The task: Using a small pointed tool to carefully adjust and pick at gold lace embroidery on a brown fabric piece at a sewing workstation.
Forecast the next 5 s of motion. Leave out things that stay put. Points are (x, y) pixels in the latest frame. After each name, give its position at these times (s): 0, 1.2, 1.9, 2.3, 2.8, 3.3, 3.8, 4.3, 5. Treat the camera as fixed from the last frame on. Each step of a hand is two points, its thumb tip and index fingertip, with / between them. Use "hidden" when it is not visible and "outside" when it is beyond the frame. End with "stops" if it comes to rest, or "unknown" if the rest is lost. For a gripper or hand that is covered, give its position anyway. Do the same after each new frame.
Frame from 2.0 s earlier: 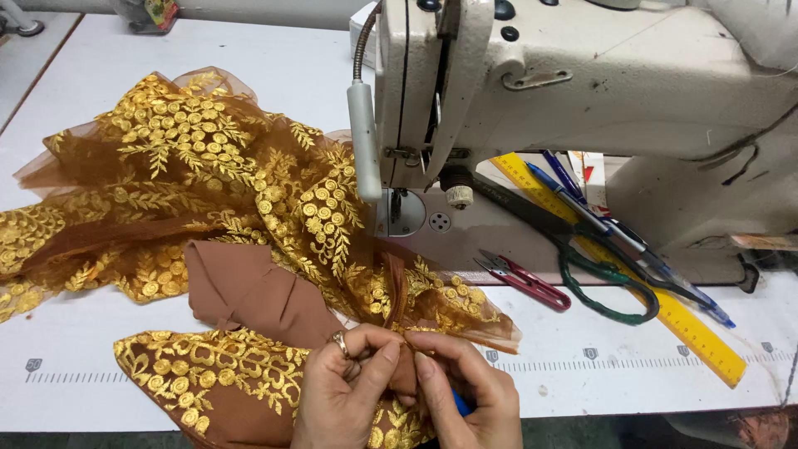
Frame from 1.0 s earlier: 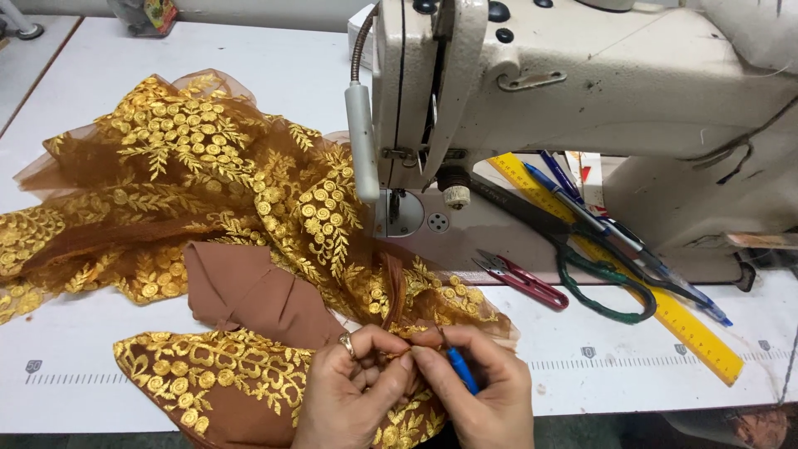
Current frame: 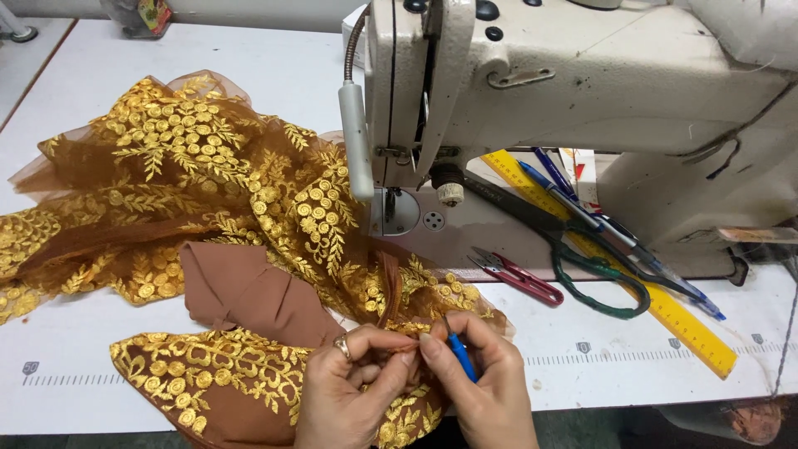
blue-handled seam ripper: (460, 354) (448, 358) (470, 344) (477, 331) (462, 345) (478, 320) (479, 344) (524, 317) (498, 354)
left hand: (412, 353)/(414, 349) (406, 353)/(404, 357) (392, 350)/(396, 340) (394, 352)/(396, 348) (396, 353)/(400, 348) (395, 354)/(397, 359) (387, 354)/(392, 353) (388, 363)/(398, 362) (377, 381)/(367, 385)
right hand: (423, 339)/(432, 344) (411, 349)/(417, 360) (428, 334)/(417, 303) (438, 319)/(437, 331) (407, 356)/(399, 317) (454, 314)/(451, 337) (440, 334)/(421, 322) (491, 301)/(485, 311) (456, 350)/(447, 354)

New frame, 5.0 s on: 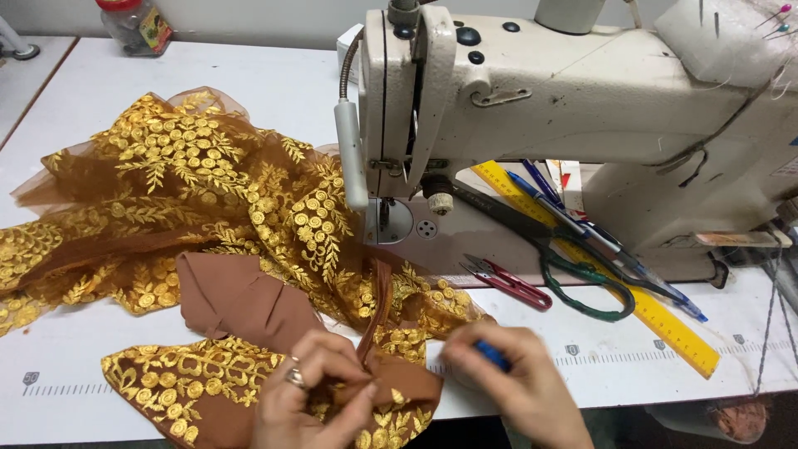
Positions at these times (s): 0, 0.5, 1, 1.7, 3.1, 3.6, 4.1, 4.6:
blue-handled seam ripper: (490, 355) (493, 331) (436, 369) (456, 363) (516, 300) (458, 354) (494, 325) (508, 331)
left hand: (375, 384)/(365, 387) (347, 372)/(348, 365) (360, 377)/(362, 356) (379, 374)/(380, 350) (354, 358)/(359, 359) (381, 384)/(380, 347) (384, 381)/(388, 367) (396, 384)/(394, 372)
right hand: (450, 352)/(442, 357) (463, 328)/(465, 348) (374, 377)/(370, 370) (409, 364)/(416, 362) (493, 293)/(485, 307) (424, 353)/(417, 368) (463, 318)/(452, 336) (473, 317)/(453, 335)

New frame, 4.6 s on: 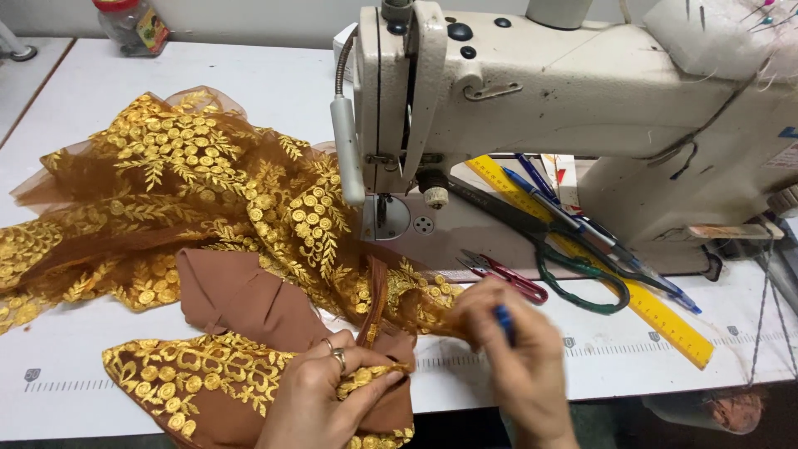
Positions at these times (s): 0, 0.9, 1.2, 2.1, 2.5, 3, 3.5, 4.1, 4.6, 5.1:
blue-handled seam ripper: (504, 321) (480, 327) (450, 356) (494, 350) (437, 366) (453, 342) (494, 335) (494, 321) (442, 346) (446, 356)
small wad of orange thread scraps: hidden hidden hidden (474, 360) hidden hidden hidden (456, 346) hidden hidden
left hand: (395, 376)/(393, 365) (397, 374)/(394, 385) (393, 372)/(389, 373) (385, 358)/(386, 358) (384, 356)/(389, 353) (386, 358)/(386, 362) (380, 367)/(379, 362) (385, 364)/(396, 357) (388, 366)/(390, 363) (371, 354)/(375, 355)
right hand: (469, 308)/(450, 326) (425, 311)/(465, 347) (385, 368)/(447, 375) (503, 297)/(488, 339) (394, 372)/(428, 380) (402, 340)/(421, 348) (437, 325)/(434, 346) (469, 312)/(454, 353) (390, 333)/(435, 366) (387, 360)/(385, 350)

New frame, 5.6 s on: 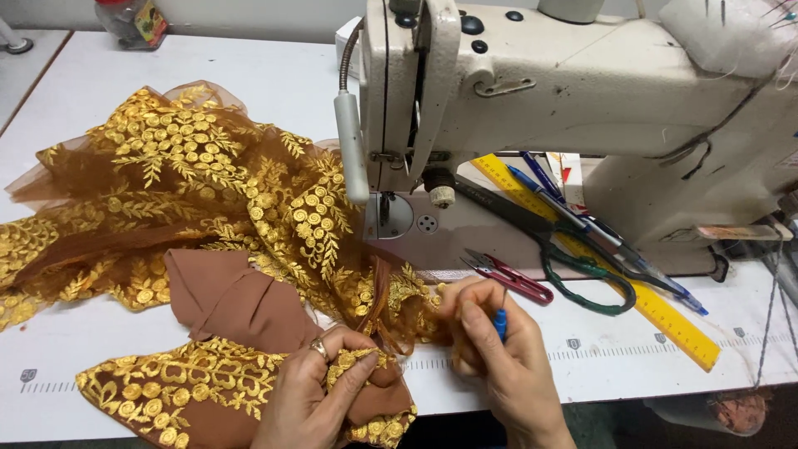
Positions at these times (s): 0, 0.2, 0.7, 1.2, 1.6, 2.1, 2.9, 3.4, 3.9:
blue-handled seam ripper: (500, 323) (463, 340) (460, 348) (442, 353) (530, 305) (440, 347) (528, 366) (546, 355) (530, 374)
brown fabric piece with gold lace embroidery: (244, 378) (244, 379) (244, 379) (249, 377) (234, 384) (240, 383) (265, 351) stops
small wad of orange thread scraps: hidden hidden hidden hidden hidden hidden (483, 308) (501, 320) (497, 340)
left hand: (371, 353)/(373, 356) (374, 358)/(377, 360) (384, 364)/(383, 363) (388, 361)/(392, 362) (365, 353)/(372, 352) (380, 356)/(383, 357) (506, 361)/(454, 316) (490, 326)/(483, 324) (492, 330)/(506, 316)
right hand: (465, 304)/(456, 317) (420, 339)/(404, 333) (411, 349)/(423, 358) (407, 355)/(392, 356) (504, 292)/(510, 312) (397, 345)/(399, 351) (528, 318)/(481, 285) (530, 352)/(500, 314) (508, 363)/(484, 341)

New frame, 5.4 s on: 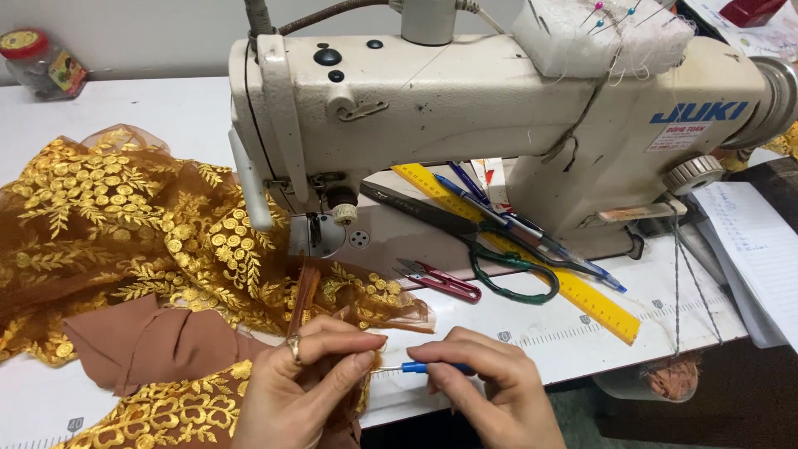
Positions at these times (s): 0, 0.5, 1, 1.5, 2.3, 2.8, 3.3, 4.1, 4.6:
blue-handled seam ripper: (434, 368) (432, 375) (434, 362) (472, 366) (560, 405) (565, 413) (611, 416) (708, 385) outside
small wad of orange thread scraps: (373, 358) (377, 357) (385, 356) (418, 359) (504, 394) (517, 404) (576, 404) (671, 375) (665, 380)
left hand: (370, 358)/(383, 340) (372, 362)/(372, 351) (376, 369)/(377, 329) (411, 355)/(424, 350) (493, 382)/(501, 372) (517, 393)/(523, 382) (548, 414)/(544, 371) (618, 426)/(676, 381) (598, 428)/(655, 381)
right hand: (428, 364)/(406, 354) (433, 371)/(413, 362) (436, 358)/(418, 352) (475, 361)/(455, 352) (560, 400)/(539, 392) (568, 404)/(544, 395) (625, 417)/(600, 395) (699, 375)/(697, 381) outside

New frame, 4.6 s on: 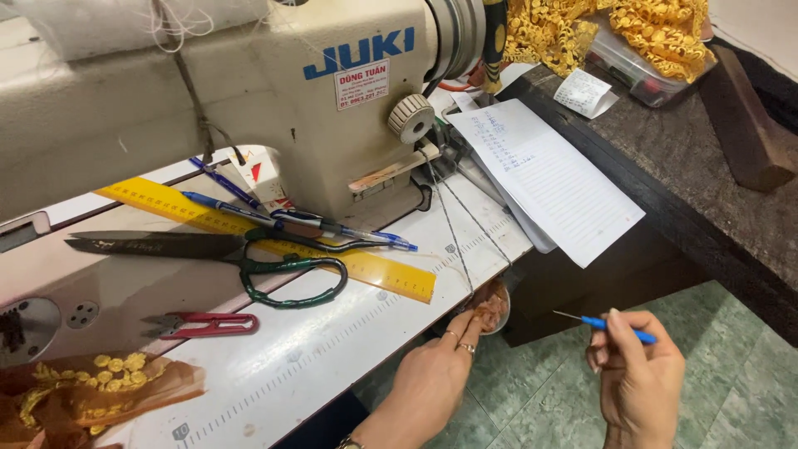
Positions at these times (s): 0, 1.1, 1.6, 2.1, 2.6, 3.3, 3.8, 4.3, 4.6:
blue-handled seam ripper: (612, 327) (452, 339) (415, 250) (349, 322) (424, 288) (531, 289) (562, 304) (249, 425) outside
left hand: (441, 384)/(475, 318) (338, 433)/outside (266, 436)/outside (245, 421)/(239, 437) (246, 423)/(241, 440) (241, 426)/(235, 445) (243, 433)/outside outside outside
right hand: (614, 314)/(611, 324) (428, 339)/(420, 333) (412, 265)/(413, 270) (329, 337)/(315, 335) (382, 291)/(392, 303) (513, 294)/(505, 296) (534, 280)/(525, 287) (194, 429)/(223, 444) outside

